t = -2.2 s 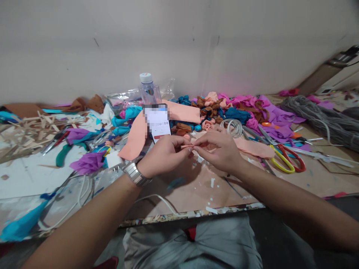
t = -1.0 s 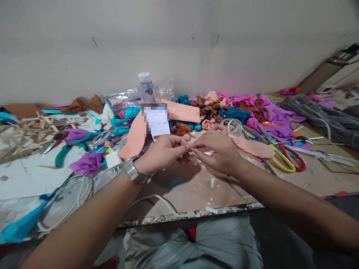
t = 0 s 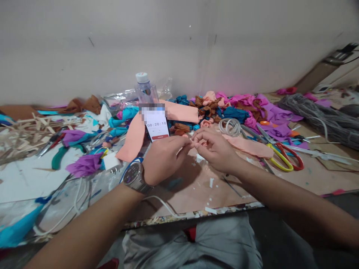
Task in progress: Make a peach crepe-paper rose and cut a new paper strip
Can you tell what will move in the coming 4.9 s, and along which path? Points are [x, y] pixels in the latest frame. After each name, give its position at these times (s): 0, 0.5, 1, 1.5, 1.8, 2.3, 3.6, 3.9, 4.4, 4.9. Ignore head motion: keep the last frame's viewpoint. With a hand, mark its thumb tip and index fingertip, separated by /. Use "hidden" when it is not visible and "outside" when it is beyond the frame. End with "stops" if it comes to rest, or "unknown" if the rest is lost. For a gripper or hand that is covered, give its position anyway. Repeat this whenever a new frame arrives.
left hand: [192, 146]/[191, 145] [196, 147]/[195, 148] [192, 143]/[192, 148] [195, 146]/[194, 151] [195, 147]/[194, 152] [194, 145]/[193, 154] [194, 145]/[193, 151] [191, 147]/[192, 148] [191, 150]/[194, 150] [197, 145]/[193, 160]

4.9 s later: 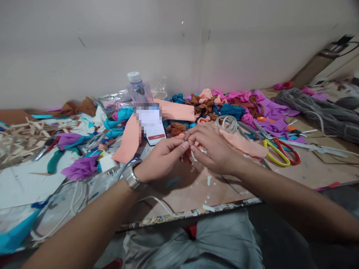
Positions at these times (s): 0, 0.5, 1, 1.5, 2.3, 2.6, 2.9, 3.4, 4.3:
peach crepe-paper strip with ruffled edge: [234, 141] [234, 140] [232, 141] [233, 141] [231, 141] [229, 141] [231, 142] [200, 140] [199, 131]
left hand: [191, 144]/[189, 159] [191, 149]/[189, 158] [189, 148]/[190, 154] [190, 144]/[189, 161] [186, 150]/[189, 152] [185, 152]/[188, 154] [188, 150]/[189, 153] [186, 141]/[185, 148] [187, 143]/[188, 149]
right hand: [192, 147]/[190, 150] [191, 147]/[193, 150] [192, 146]/[194, 150] [190, 149]/[190, 149] [191, 148]/[193, 151] [191, 149]/[193, 153] [195, 145]/[193, 148] [201, 135]/[195, 129] [188, 141]/[188, 144]

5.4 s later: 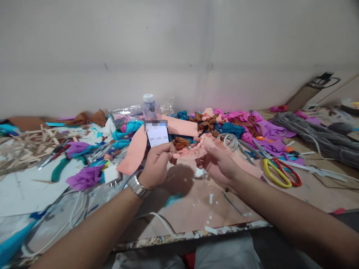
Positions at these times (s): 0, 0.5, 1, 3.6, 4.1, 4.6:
peach crepe-paper strip with ruffled edge: [201, 148] [202, 147] [200, 139] [188, 160] [191, 160] [191, 157]
left hand: [173, 155]/[173, 163] [162, 148]/[158, 155] [143, 141]/[139, 147] [157, 145]/[155, 154] [161, 146]/[159, 155] [168, 151]/[164, 158]
right hand: [204, 146]/[199, 143] [218, 133]/[221, 132] [229, 123]/[227, 126] unknown

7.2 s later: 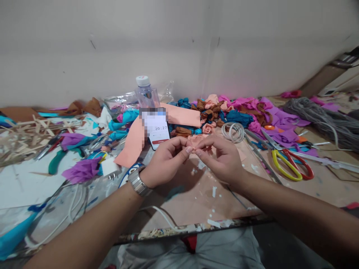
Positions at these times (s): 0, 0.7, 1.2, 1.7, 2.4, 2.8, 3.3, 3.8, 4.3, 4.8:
peach crepe-paper strip with ruffled edge: [198, 141] [199, 140] [199, 140] [200, 140] [200, 140] [201, 139] [198, 136] [194, 136] [249, 173] hidden
left hand: [196, 148]/[193, 153] [195, 149]/[194, 150] [195, 151]/[192, 151] [195, 151]/[194, 151] [195, 149]/[191, 152] [194, 150]/[190, 153] [192, 147]/[187, 149] [196, 153]/[195, 153] [206, 185]/[210, 164] [232, 205]/[243, 151]
right hand: [196, 151]/[196, 151] [196, 151]/[196, 152] [194, 153]/[195, 153] [195, 151]/[196, 151] [194, 152]/[196, 153] [194, 153]/[196, 153] [196, 150]/[202, 141] [195, 149]/[195, 148] unknown

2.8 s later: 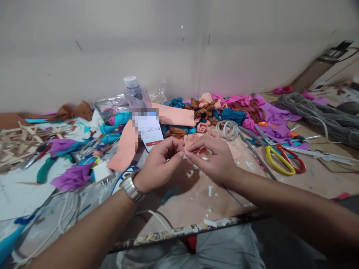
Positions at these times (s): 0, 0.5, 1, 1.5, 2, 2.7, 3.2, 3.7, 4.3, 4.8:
peach crepe-paper strip with ruffled edge: [194, 139] [190, 136] [187, 137] [234, 176] hidden hidden [163, 159] [161, 162] [161, 162] [143, 162]
left hand: [187, 151]/[183, 155] [185, 148]/[180, 150] [189, 153]/[189, 154] [200, 186]/[203, 164] [225, 206]/[234, 150] unknown
right hand: [187, 154]/[189, 154] [189, 150]/[194, 142] [188, 150]/[188, 149] unknown

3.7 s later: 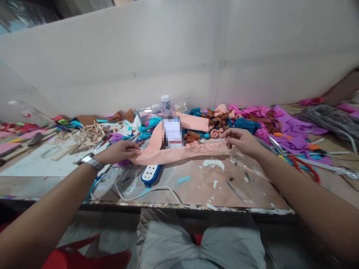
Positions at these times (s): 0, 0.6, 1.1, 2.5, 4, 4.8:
peach crepe-paper strip with ruffled edge: [178, 154] [179, 155] [167, 150] [168, 147] stops
left hand: [142, 154]/[140, 153] [147, 149]/[147, 145] [214, 162]/[210, 157] [208, 159]/[209, 161] [207, 158]/[210, 160] [208, 161]/[210, 164]
right hand: [225, 141]/[223, 139] [220, 145]/[217, 143] [210, 157]/[210, 155] [212, 160]/[209, 158] [209, 158]/[206, 157] [210, 160]/[207, 159]

